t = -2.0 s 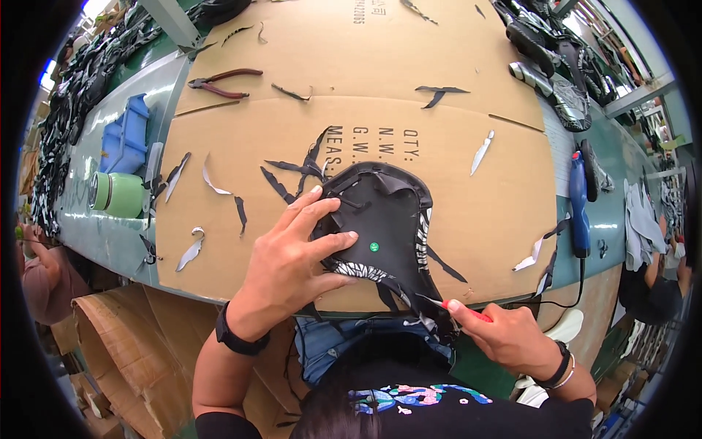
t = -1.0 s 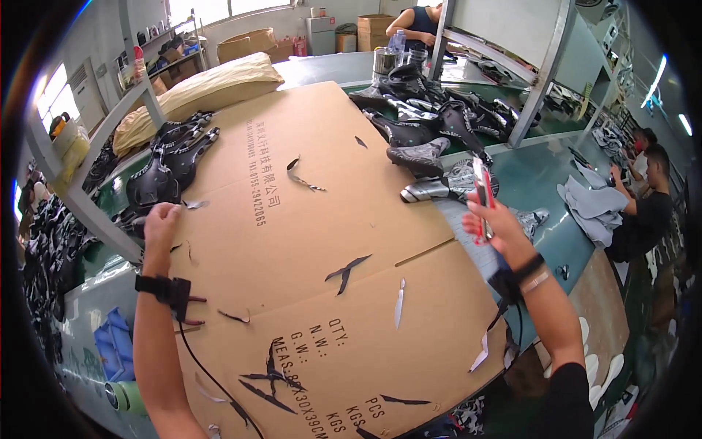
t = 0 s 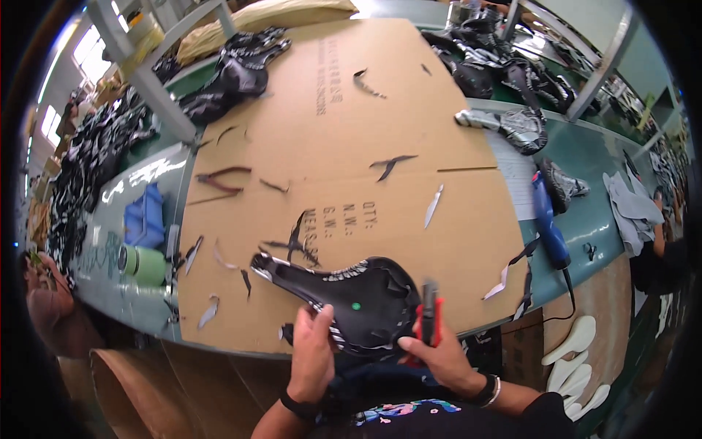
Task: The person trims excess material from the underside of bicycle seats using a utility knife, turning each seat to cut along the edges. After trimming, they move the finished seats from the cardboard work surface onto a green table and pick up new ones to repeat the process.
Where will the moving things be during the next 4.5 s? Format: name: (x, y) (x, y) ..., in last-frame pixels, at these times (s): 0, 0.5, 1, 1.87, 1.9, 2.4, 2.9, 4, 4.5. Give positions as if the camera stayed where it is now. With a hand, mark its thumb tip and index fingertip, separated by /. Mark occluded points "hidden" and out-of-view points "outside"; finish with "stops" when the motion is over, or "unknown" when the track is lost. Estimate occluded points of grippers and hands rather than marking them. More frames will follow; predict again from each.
red utility knife: (426, 322) (407, 293) (414, 315) (418, 269) (413, 270) (416, 309) (422, 355) (402, 328) (416, 376)
black patterned bicycle seat: (351, 302) (329, 316) (333, 313) (341, 325) (343, 324) (348, 322) (347, 316) (336, 327) (348, 347)
left hand: (326, 304)/(335, 299) (362, 316)/(336, 268) (367, 319)/(346, 278) (358, 308)/(326, 285) (365, 311)/(338, 285) (371, 306)/(376, 296) (320, 285)/(321, 278) (336, 315)/(333, 302) (352, 360)/(333, 354)
right hand: (407, 338)/(417, 314) (421, 306)/(397, 282) (424, 338)/(401, 313) (406, 297)/(410, 268) (400, 300)/(403, 270) (433, 329)/(417, 297) (418, 378)/(428, 339) (404, 352)/(409, 311) (416, 388)/(429, 352)

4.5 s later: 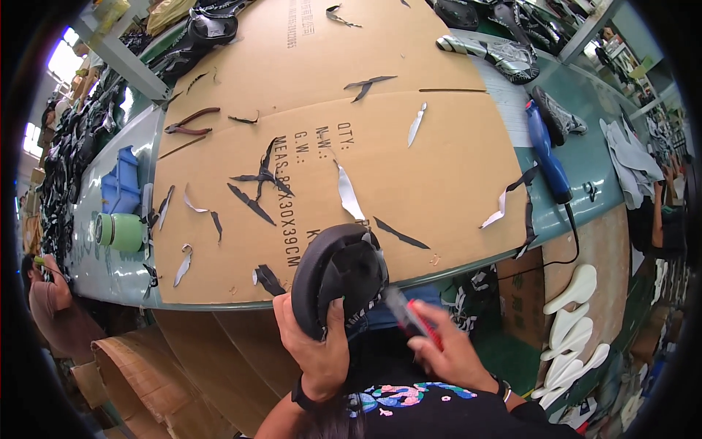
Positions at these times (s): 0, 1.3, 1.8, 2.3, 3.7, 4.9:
red utility knife: (415, 319) (344, 258) (359, 259) (416, 273) (507, 59) (394, 229)
black patterned bicycle seat: (335, 283) (305, 223) (307, 226) (303, 224) hidden hidden
black and silver patterned bicycle seat: (502, 57) (502, 57) (502, 57) (502, 57) (519, 65) (295, 253)
left hand: (339, 299)/(317, 292) (297, 274)/(279, 232) (293, 278)/(285, 236) (288, 274)/(280, 242) (304, 26)/(307, 35) (345, 269)/(325, 205)
right hand: (415, 334)/(429, 291) (371, 287)/(338, 242) (383, 273)/(327, 261) (432, 300)/(394, 267) (498, 53)/(501, 50) (412, 247)/(370, 220)

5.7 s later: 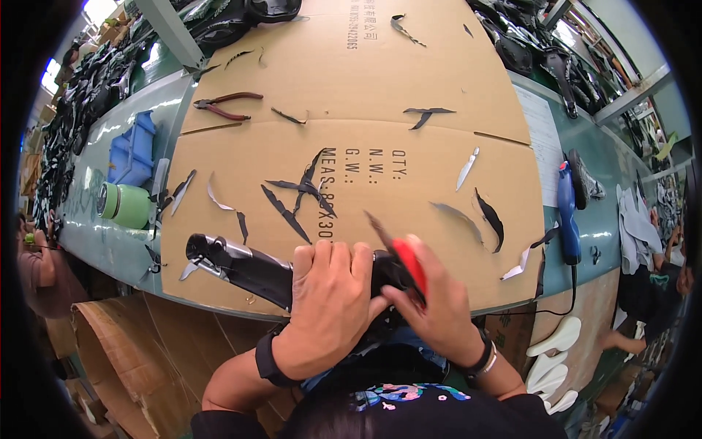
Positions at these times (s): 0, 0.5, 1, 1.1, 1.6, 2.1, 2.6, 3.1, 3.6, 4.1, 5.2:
red utility knife: (401, 258) (444, 230) (448, 266) (447, 261) (432, 282) (423, 332) (413, 286) (412, 345) (412, 261) (500, 203) (656, 236)
black and silver patterned bicycle seat: (324, 288) (350, 289) (357, 279) (358, 279) (360, 280) (353, 288) (335, 286) (350, 315) (371, 319) (326, 128) hidden
left hand: (384, 302)/(366, 258) (382, 284)/(354, 242) (364, 257)/(378, 236) (365, 245)/(375, 236) (366, 254)/(383, 235) (328, 204)/(326, 191) (336, 275)/(336, 253) (349, 321)/(328, 314) (367, 338)/(345, 327) (315, 129)/(330, 127) (349, 207)/(353, 209)
right hand: (396, 281)/(415, 234) (432, 266)/(441, 232) (447, 281)/(441, 242) (446, 275)/(441, 238) (445, 309)/(429, 265) (419, 358)/(437, 314) (417, 312)/(420, 268) (404, 369)/(420, 326) (404, 293)/(426, 248) (511, 222)/(513, 190) (641, 234)/(639, 226)

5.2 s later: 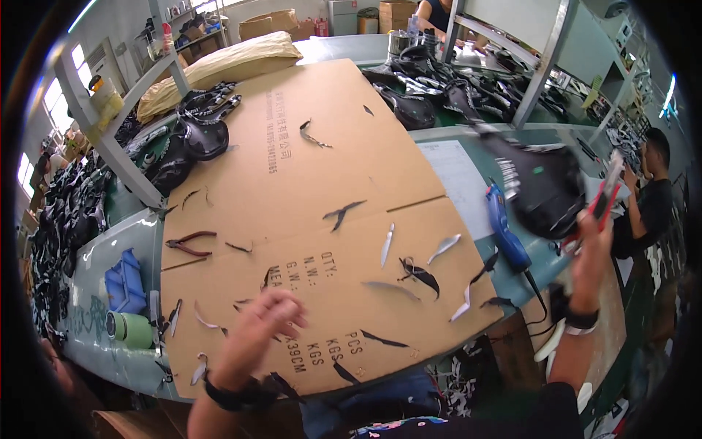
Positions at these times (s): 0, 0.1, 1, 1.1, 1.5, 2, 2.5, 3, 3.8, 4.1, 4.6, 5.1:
red utility knife: (601, 201) (566, 235) (377, 330) (384, 333) (396, 374) (376, 301) (395, 333) (400, 369) (376, 362) (392, 389) (347, 319) (423, 277)
black patterned bicycle seat: (535, 181) (488, 218) (311, 356) (310, 356) (310, 358) (316, 373) (327, 372) (325, 370) (309, 359) (321, 372) (332, 370) (253, 239)
left hand: (291, 306)/(299, 306) (315, 332)/(318, 317) (347, 361)/(324, 324) (347, 361)/(321, 324) (345, 362)/(320, 328) (343, 359)/(302, 342) (346, 350)/(344, 341) (334, 342)/(328, 338) (304, 362)/(295, 342) (324, 387)/(306, 386) (346, 396)/(320, 387) (249, 252)/(256, 250)
right hand: (583, 211)/(581, 204) (545, 249)/(551, 225) (395, 334)/(359, 328) (401, 339)/(366, 332) (408, 394)/(399, 361) (375, 326)/(374, 299) (401, 352)/(392, 317) (410, 390)/(400, 357) (385, 380)/(374, 350) (394, 408)/(393, 374) (360, 342)/(350, 308) (432, 303)/(427, 273)

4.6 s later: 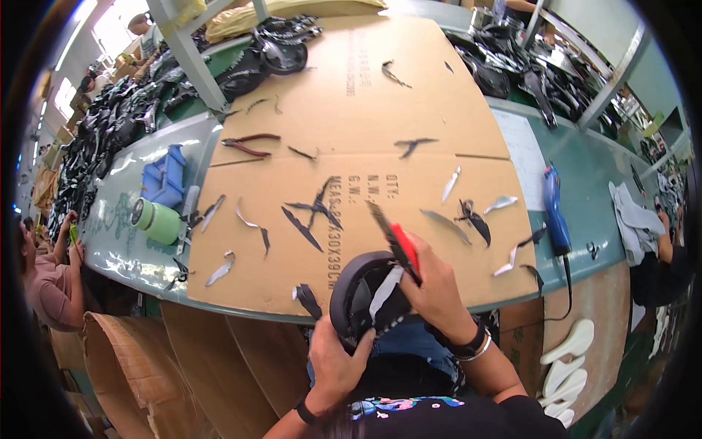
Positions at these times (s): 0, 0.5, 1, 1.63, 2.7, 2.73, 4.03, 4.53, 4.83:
red utility knife: (397, 241) (474, 224) (529, 95) (496, 75) (430, 284) (428, 282) (480, 193) (464, 191) (482, 209)
black patterned bicycle seat: (362, 299) (316, 147) hidden hidden hidden hidden hidden hidden hidden
black patterned bicycle seat: (490, 79) (490, 79) (490, 79) (481, 73) (347, 273) (347, 273) (339, 291) (344, 288) hidden
left hand: (369, 331)/(344, 316) (310, 157)/(316, 160) (316, 96)/(318, 100) (302, 130)/(304, 136) (331, 263)/(295, 234) (341, 268)/(306, 229) (366, 294)/(340, 258) (415, 145)/(405, 125) (407, 114)/(395, 92)
right hand: (402, 270)/(404, 229) (476, 249)/(477, 219) (516, 94)/(521, 96) (493, 65)/(495, 70) (432, 301)/(432, 263) (432, 298)/(428, 262) (472, 203)/(483, 182) (488, 193)/(491, 164) (540, 111)/(535, 107)

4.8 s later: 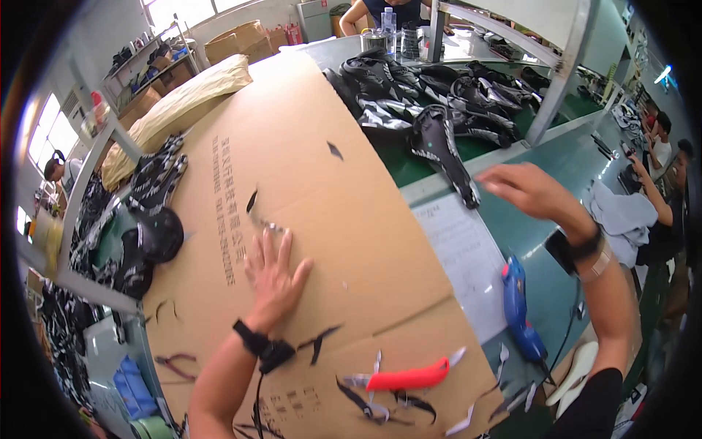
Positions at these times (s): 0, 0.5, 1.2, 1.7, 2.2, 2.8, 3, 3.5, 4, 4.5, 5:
white swirl-patterned bicycle seat: hidden (321, 92) (309, 137) (312, 148) (312, 148) (312, 148) (312, 148) (312, 148) (312, 148) (312, 148) hidden
black and white geometric bicycle seat: hidden (370, 106) (356, 143) (388, 134) (388, 134) (388, 134) (388, 134) (388, 134) (388, 134) hidden hidden
black bicycle seat with green sticker: hidden (366, 64) (366, 64) (366, 64) (349, 99) (360, 91) (298, 143) (325, 210) hidden hidden hidden
grey and white patterned bicycle seat: hidden (493, 89) (493, 89) (493, 89) (488, 108) (410, 100) (375, 175) (444, 251) hidden hidden hidden
silver swirl-patterned bicycle seat: hidden (424, 85) (424, 85) (424, 85) (424, 85) (424, 136) (424, 183) (404, 190) (404, 190) hidden hidden
black bicycle seat with striped edge: hidden (477, 100) (477, 100) (477, 100) (477, 100) (477, 157) (484, 169) (461, 197) (461, 197) hidden hidden
black bicycle seat with striped edge: hidden (483, 119) (483, 119) (483, 119) (483, 119) (480, 127) (479, 130) (471, 138) stops
grey line-patterned bicycle seat: hidden (458, 76) (458, 76) (458, 76) (458, 76) (384, 72) (373, 115) (370, 144) (370, 144) hidden hidden
white and silver patterned bicycle seat: hidden hidden hidden hidden hidden hidden (376, 58) (376, 58) (360, 86) (311, 172) (330, 123)
grey swirl-patterned bicycle seat: hidden hidden hidden hidden (432, 61) (432, 61) (432, 61) (432, 61) (426, 72) (429, 137) (440, 190)
black and white bicycle seat: hidden hidden hidden hidden hidden hidden (415, 70) (415, 70) (407, 101) (396, 115) (386, 146)
left hand: (306, 264)/(283, 235) (306, 289)/(281, 260) (317, 290)/(289, 261) outside/(383, 24) (360, 93)/(349, 110) (383, 111)/(386, 116) (327, 164)/(344, 173) (334, 90)/(329, 91) (378, 113)/(381, 112) (348, 229)/(360, 216) (348, 58)/(344, 62)
right hand: (483, 199)/(474, 190) (349, 128)/(352, 99) (340, 181)/(325, 158) (477, 58)/(472, 51) (503, 104)/(500, 110) (441, 102)/(430, 101) (423, 138)/(392, 129) (441, 99)/(418, 78) (414, 101)/(405, 88) (421, 192)/(402, 164) (454, 111)/(463, 86)

